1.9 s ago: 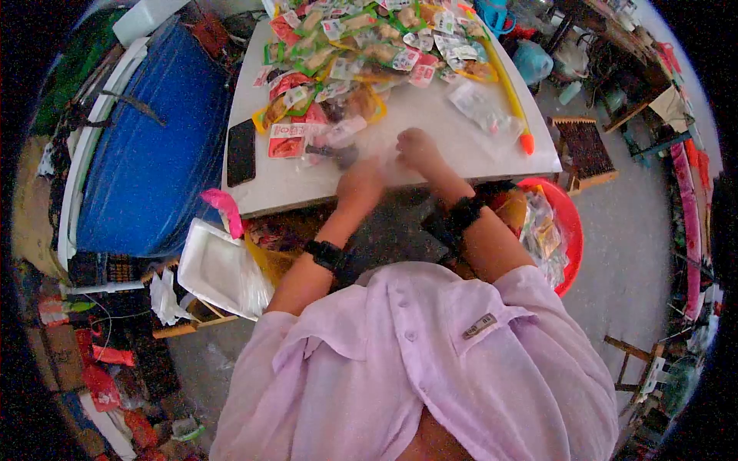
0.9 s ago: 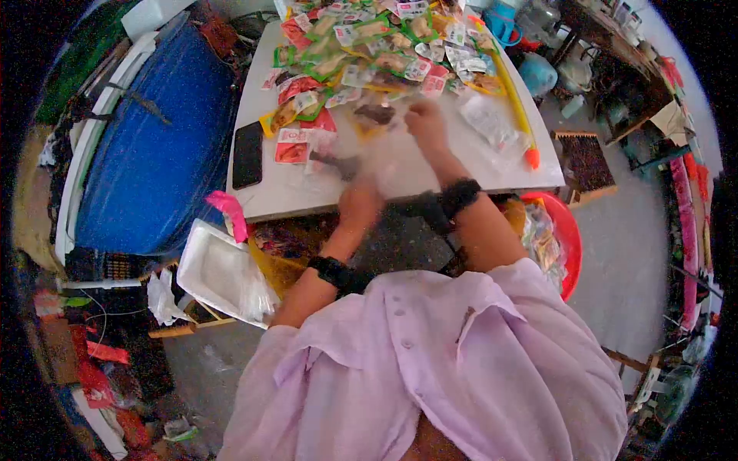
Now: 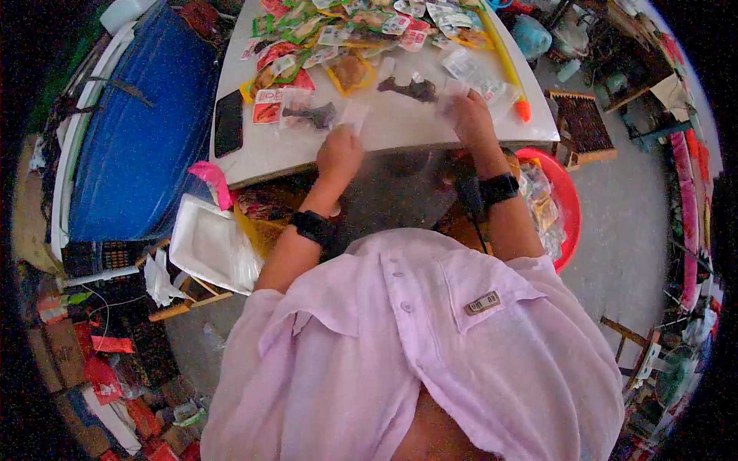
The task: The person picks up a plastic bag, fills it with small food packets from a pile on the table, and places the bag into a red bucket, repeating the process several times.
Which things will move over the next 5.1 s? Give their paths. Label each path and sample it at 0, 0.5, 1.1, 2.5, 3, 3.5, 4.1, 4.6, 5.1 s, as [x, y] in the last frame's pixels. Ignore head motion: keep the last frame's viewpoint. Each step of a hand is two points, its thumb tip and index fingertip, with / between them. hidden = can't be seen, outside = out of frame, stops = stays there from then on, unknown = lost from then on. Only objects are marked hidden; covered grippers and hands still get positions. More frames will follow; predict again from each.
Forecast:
clear plastic bag with dark snack: [317, 118] [321, 119] [332, 130] [373, 127] [389, 137] [358, 172] [562, 177] [543, 234] [532, 228]
clear packet of dark meat: [415, 89] [400, 129] [333, 132] [386, 138] [408, 152] [404, 187] [571, 186] hidden hidden
left hand: [354, 135]/[349, 135] [361, 128]/[356, 129] [370, 141]/[366, 145] [335, 124]/[323, 123] [358, 129]/[347, 129] [378, 135]/[375, 141] [350, 170]/[348, 170] [338, 203]/[337, 204] [308, 191]/[305, 192]
right hand: [453, 97]/[447, 93] [439, 135]/[438, 135] [383, 143]/[382, 139] [405, 64]/[410, 69] [448, 81]/[449, 92] [409, 183]/[412, 160] [598, 195]/[593, 190] [582, 239]/[580, 242] [566, 231]/[566, 234]

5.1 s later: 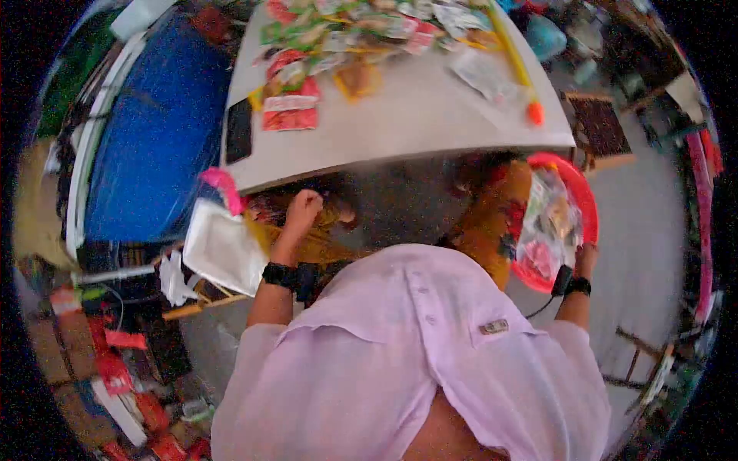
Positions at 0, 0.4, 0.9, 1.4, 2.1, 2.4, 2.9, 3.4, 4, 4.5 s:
clear plastic bag: hidden hidden hidden hidden hidden hidden hidden hidden [243, 264] [207, 233]
left hand: [318, 198]/[316, 198] [254, 154]/[249, 153] [252, 115]/[230, 111] [213, 160]/[191, 157] [247, 257]/[242, 257] [243, 256]/[242, 257] [239, 256]/[238, 256] [246, 261]/[246, 258] [237, 258]/[232, 256] [193, 217]/[195, 216]
right hand: [583, 240]/[582, 243] [540, 171]/[542, 168] [506, 163]/[511, 152] [505, 162]/[510, 152] [506, 163]/[512, 153] [504, 164]/[510, 154] [507, 164]/[512, 155] [506, 163]/[511, 155] [505, 166]/[511, 153] [492, 149]/[496, 139]

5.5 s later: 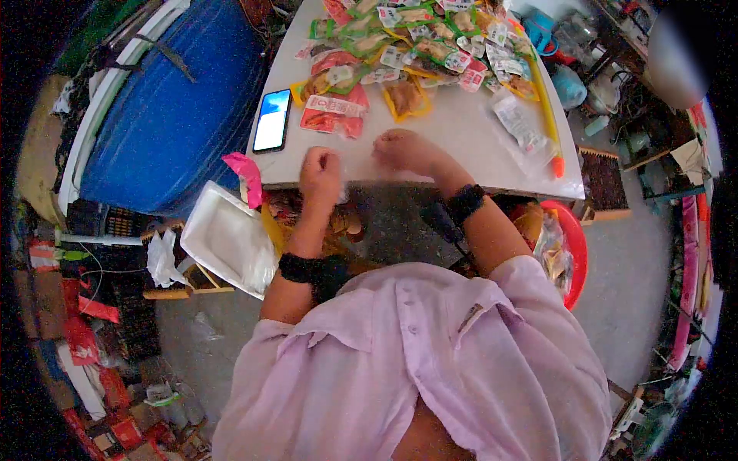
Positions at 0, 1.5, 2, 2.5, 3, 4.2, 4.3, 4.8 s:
clear plastic bag: [352, 175] [391, 156] [384, 145] [377, 138] [377, 135] [373, 133] [374, 133] [366, 133]
red snack packet with white label: [333, 115] [425, 156] [373, 141] [366, 134] [367, 133] [368, 133] [368, 133] [356, 132]
left hand: [335, 155]/[331, 155] [399, 144]/[393, 139] [411, 149]/[406, 145] [404, 153]/[403, 146] [401, 158]/[401, 149] [400, 162]/[400, 148] [400, 162]/[398, 147] [397, 160]/[393, 140]
right hand: [380, 157]/[383, 152] [460, 159]/[462, 155] [419, 154]/[421, 149] [463, 98]/[466, 97] [462, 96]/[461, 95] [376, 98]/[380, 101] [373, 100]/[378, 102] [376, 110]/[378, 107]

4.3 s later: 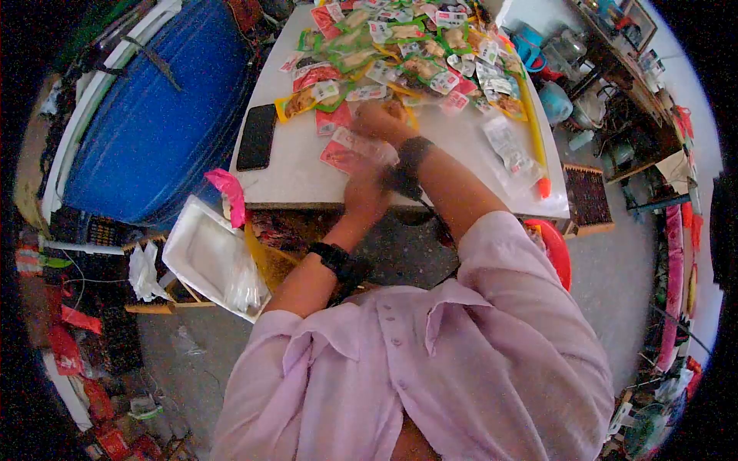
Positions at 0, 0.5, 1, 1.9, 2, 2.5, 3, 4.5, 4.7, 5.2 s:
clear plastic bag: [360, 154] [352, 154] [357, 159] [353, 154] [355, 158] [361, 163] [365, 168] [363, 171] [365, 174] [406, 178]
red snack packet with white label: [354, 153] [342, 151] [351, 155] [346, 154] [347, 156] [355, 160] [358, 163] [361, 159] [365, 162] [401, 182]
red snack packet with white label: [333, 120] [333, 120] [333, 120] [351, 106] [360, 100] [433, 165] [436, 177] [353, 173] [355, 174] [394, 180]
left hand: [386, 184]/[384, 169] [383, 183]/[379, 162] [386, 179]/[385, 170] [387, 178]/[386, 169] [386, 177]/[384, 168] [386, 179]/[378, 178] [390, 180]/[385, 175] [379, 211]/[376, 205] [377, 204]/[374, 198] [366, 160]/[368, 157]
right hand: [360, 119]/[365, 121] [362, 129]/[364, 125] [386, 113]/[385, 111] [368, 115]/[365, 108] [376, 107]/[373, 103] [463, 174]/[463, 168] [468, 188]/[463, 186] [408, 168]/[401, 154] [409, 169]/[409, 164] [458, 149]/[451, 150]

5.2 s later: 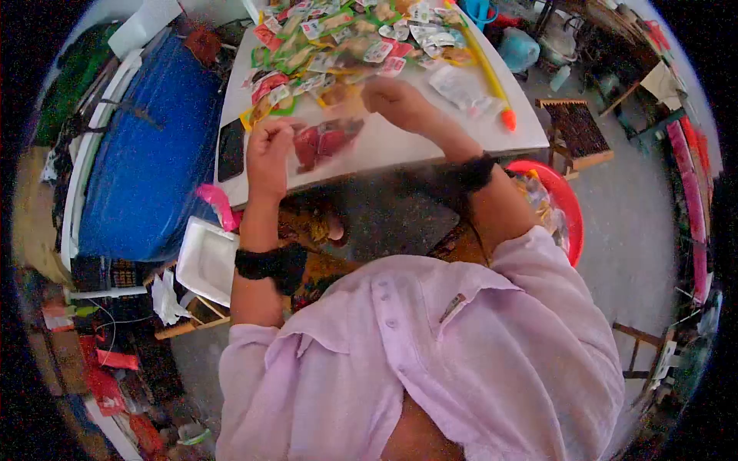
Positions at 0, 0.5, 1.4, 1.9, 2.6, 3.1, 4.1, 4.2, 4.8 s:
clear plastic bag: [327, 136] [379, 190] [556, 235] [527, 243] hidden hidden hidden hidden hidden
red snack packet with white label: [325, 141] [381, 190] [556, 235] hidden hidden hidden hidden hidden hidden
red snack packet with white label: [325, 143] [380, 192] [556, 235] hidden hidden hidden hidden hidden hidden
clear plastic bag: hidden hidden hidden hidden hidden [226, 273] [341, 161] stops
left hand: [290, 132]/[291, 129] [355, 169]/[359, 165] [345, 194]/[345, 192] [326, 201]/[325, 200] [238, 270]/[229, 268] [215, 265]/[215, 266] [340, 156]/[336, 156] [338, 156]/[335, 156] [327, 151]/[324, 154]
right hand: [367, 96]/[366, 100] [414, 191]/[412, 172] [572, 228]/[570, 230] [530, 237]/[530, 237] [494, 176]/[498, 170] [494, 172]/[496, 165] [345, 159]/[348, 156] [347, 160]/[350, 157] [346, 154]/[350, 149]

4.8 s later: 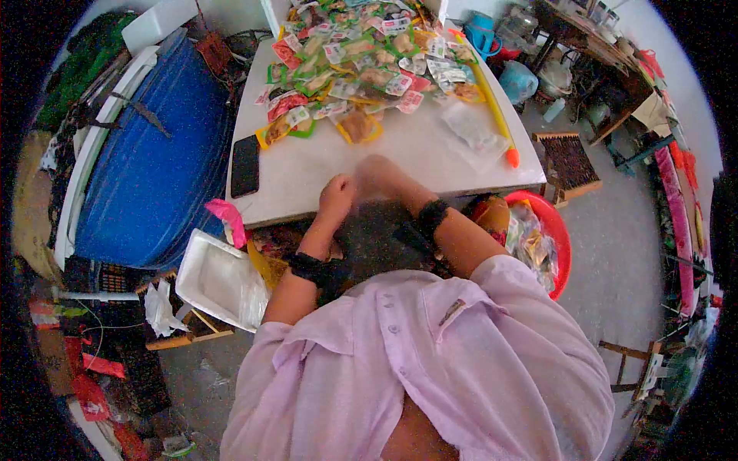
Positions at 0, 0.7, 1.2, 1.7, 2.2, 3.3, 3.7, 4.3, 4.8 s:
clear plastic bag: [359, 190] [347, 177] [356, 173] [352, 181] [363, 174] [368, 171] [365, 165] [352, 163] [350, 162]
yellow-edged snack packet: [357, 124] [367, 133] [363, 159] [379, 166] [413, 166] [389, 167] [361, 164] [345, 162] [343, 161]
left hand: [350, 179]/[346, 182] [350, 182]/[344, 173] [355, 178]/[350, 173] [358, 181]/[352, 180] [367, 179]/[362, 177] [384, 181]/[381, 173] [385, 179]/[381, 172] [379, 183]/[375, 184] [378, 184]/[373, 186]
right hand: [365, 182]/[368, 178] [377, 139]/[381, 135] [390, 154]/[394, 147] [398, 153]/[394, 147] [444, 165]/[438, 161] [415, 181]/[417, 177] [389, 178]/[391, 176] [413, 137]/[412, 134] [405, 108]/[406, 105]

